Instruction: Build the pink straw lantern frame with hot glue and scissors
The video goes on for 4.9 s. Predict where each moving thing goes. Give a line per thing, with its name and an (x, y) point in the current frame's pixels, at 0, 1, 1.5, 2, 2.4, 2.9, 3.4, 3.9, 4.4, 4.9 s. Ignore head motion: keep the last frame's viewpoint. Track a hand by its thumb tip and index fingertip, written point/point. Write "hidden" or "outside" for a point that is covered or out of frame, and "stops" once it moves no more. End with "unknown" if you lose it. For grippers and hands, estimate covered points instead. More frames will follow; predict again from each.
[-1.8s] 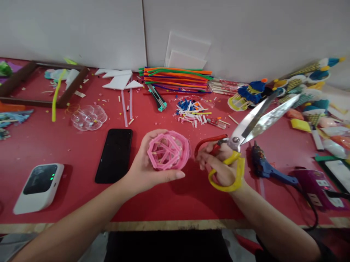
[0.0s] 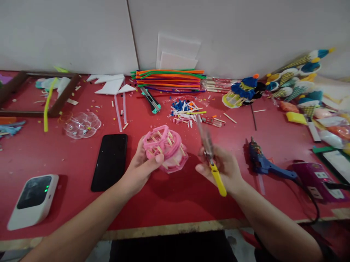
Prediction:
pink straw lantern frame: (165, 148) (152, 143) (157, 150) (158, 150) (161, 152) (163, 152) (165, 151) (165, 149) (156, 145) (151, 142)
scissors with yellow and red handles: (210, 156) (197, 156) (201, 154) (200, 153) (200, 153) (200, 155) (202, 155) (202, 157) (204, 153) (201, 154)
left hand: (164, 155)/(160, 135) (169, 161)/(142, 134) (173, 169)/(155, 137) (173, 170)/(156, 138) (173, 170)/(158, 140) (178, 178)/(162, 140) (180, 182)/(166, 144) (176, 171)/(161, 135) (172, 165)/(147, 136) (167, 159)/(141, 133)
right hand: (192, 163)/(202, 162) (187, 165)/(200, 161) (202, 155)/(204, 152) (203, 153)/(206, 153) (206, 152)/(206, 154) (194, 160)/(207, 164) (195, 161)/(211, 167) (193, 162)/(209, 169) (193, 159)/(210, 165) (191, 163)/(204, 163)

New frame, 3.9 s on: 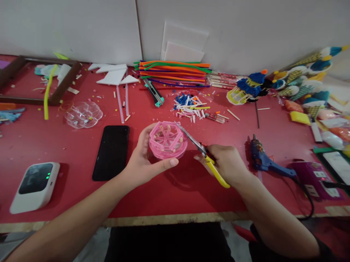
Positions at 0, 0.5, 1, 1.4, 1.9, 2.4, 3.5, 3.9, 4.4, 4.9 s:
pink straw lantern frame: (167, 140) (159, 137) (154, 133) (154, 135) (152, 135) (153, 135) (154, 132) (155, 136) (160, 138) (161, 142)
scissors with yellow and red handles: (203, 151) (206, 147) (202, 148) (203, 148) (201, 146) (201, 147) (206, 144) (203, 148) (199, 149) (197, 151)
left hand: (178, 163)/(163, 127) (174, 157)/(149, 127) (169, 150)/(144, 124) (171, 154)/(145, 124) (168, 149)/(143, 123) (168, 148)/(144, 123) (165, 146)/(141, 118) (147, 142)/(158, 130) (154, 141)/(158, 133) (158, 143)/(161, 133)
right hand: (194, 155)/(210, 163) (194, 152)/(211, 160) (192, 157)/(205, 157) (193, 157)/(207, 158) (193, 154)/(206, 154) (192, 155)/(207, 155) (196, 152)/(213, 156) (193, 156)/(209, 158) (191, 158)/(205, 158) (189, 159)/(203, 158)

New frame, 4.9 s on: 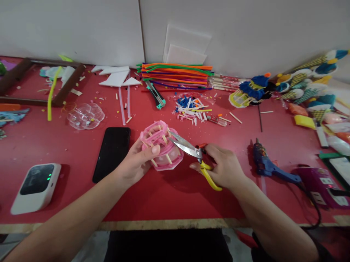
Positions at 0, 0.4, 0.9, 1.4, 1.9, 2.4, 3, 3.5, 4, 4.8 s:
pink straw lantern frame: (162, 145) (159, 140) (160, 142) (163, 142) (163, 145) (161, 138) (160, 133) (159, 131) (157, 130) (152, 144)
scissors with yellow and red handles: (199, 154) (202, 151) (204, 152) (205, 152) (206, 153) (208, 151) (210, 151) (210, 149) (211, 146) (212, 151)
left hand: (159, 147)/(162, 135) (169, 156)/(157, 127) (169, 155)/(160, 132) (172, 156)/(160, 130) (174, 160)/(164, 132) (173, 156)/(165, 127) (169, 153)/(147, 124) (169, 152)/(146, 124) (167, 149)/(143, 123) (148, 123)/(147, 126)
right hand: (191, 163)/(205, 161) (194, 158)/(210, 161) (195, 160)/(208, 159) (196, 158)/(211, 160) (195, 160)/(211, 161) (197, 157)/(214, 161) (199, 157)/(217, 163) (200, 154)/(215, 158) (202, 150)/(216, 157) (214, 153)/(221, 155)

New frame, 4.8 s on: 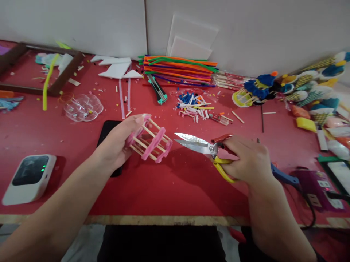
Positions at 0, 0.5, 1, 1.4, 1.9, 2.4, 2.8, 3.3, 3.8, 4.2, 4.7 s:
pink straw lantern frame: (151, 139) (150, 138) (151, 137) (151, 137) (152, 137) (151, 138) (151, 137) (147, 127) (148, 137) (148, 145) (145, 118)
scissors with yellow and red handles: (212, 149) (210, 150) (208, 148) (208, 148) (208, 148) (204, 151) (204, 149) (214, 141) stops
left hand: (148, 116)/(146, 120) (147, 114)/(147, 120) (145, 116)/(145, 118) (141, 117)/(145, 119) (142, 118)/(145, 120) (145, 116)/(145, 120) (140, 112)/(144, 119) (131, 113)/(135, 114) unknown
right hand: (214, 151)/(221, 153) (216, 150)/(223, 155) (211, 150)/(220, 152) (209, 150)/(220, 153) (210, 150)/(220, 154) (205, 152)/(214, 159) (202, 152)/(214, 157) (207, 144)/(223, 156) (206, 143)/(218, 152) (208, 143)/(219, 152) (207, 143)/(215, 149)

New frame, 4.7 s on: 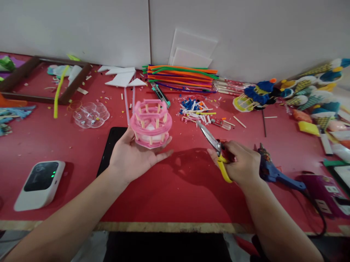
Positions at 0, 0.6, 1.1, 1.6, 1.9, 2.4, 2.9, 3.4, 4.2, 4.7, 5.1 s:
pink straw lantern frame: (151, 124) (155, 147) (155, 147) (155, 146) (154, 146) (154, 145) (154, 145) (154, 145) (156, 145) (158, 145) (159, 134)
scissors with yellow and red handles: (219, 148) (217, 151) (210, 155) (209, 156) (209, 156) (209, 155) (208, 156) (208, 156) (209, 157) (211, 157) (216, 150)
left hand: (140, 124)/(152, 119) (141, 124)/(145, 118) (138, 126)/(143, 121) (140, 125)/(144, 121) (140, 126)/(144, 121) (141, 125)/(145, 120) (140, 125)/(146, 120) (141, 126)/(146, 121) (137, 124)/(147, 122) (141, 125)/(150, 121) (139, 130)/(143, 123)
right hand: (211, 148)/(219, 154) (209, 152)/(220, 157) (203, 161)/(216, 160) (205, 160)/(215, 159) (206, 158)/(213, 157) (204, 161)/(214, 159) (202, 163)/(213, 159) (203, 162)/(215, 160) (204, 161)/(218, 165) (203, 163)/(220, 169) (206, 156)/(219, 160)

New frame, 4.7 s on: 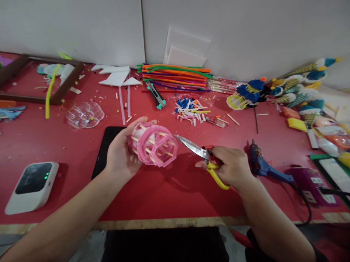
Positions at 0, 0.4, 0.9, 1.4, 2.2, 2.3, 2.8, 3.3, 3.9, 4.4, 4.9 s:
pink straw lantern frame: (153, 143) (155, 133) (157, 128) (161, 132) (160, 125) (161, 126) (152, 120) (156, 125) (157, 144) (154, 141) (157, 143)
scissors with yellow and red handles: (206, 154) (210, 148) (212, 147) (215, 144) (215, 145) (216, 145) (212, 147) (212, 150) (210, 152) (205, 152) (204, 151)
left hand: (136, 124)/(145, 120) (134, 130)/(139, 122) (143, 127)/(140, 112) (137, 124)/(150, 119) (141, 124)/(150, 120) (143, 125)/(150, 120) (134, 120)/(136, 110) (133, 121)/(135, 109) (134, 124)/(140, 113) (131, 122)/(137, 114) (136, 124)/(141, 115)
right hand: (197, 160)/(215, 166) (201, 153)/(214, 156) (201, 157)/(214, 155) (203, 152)/(212, 150) (206, 148)/(214, 152) (206, 148)/(214, 151) (203, 154)/(215, 155) (201, 156)/(212, 156) (201, 155)/(211, 151) (198, 155)/(209, 152) (202, 152)/(209, 152)

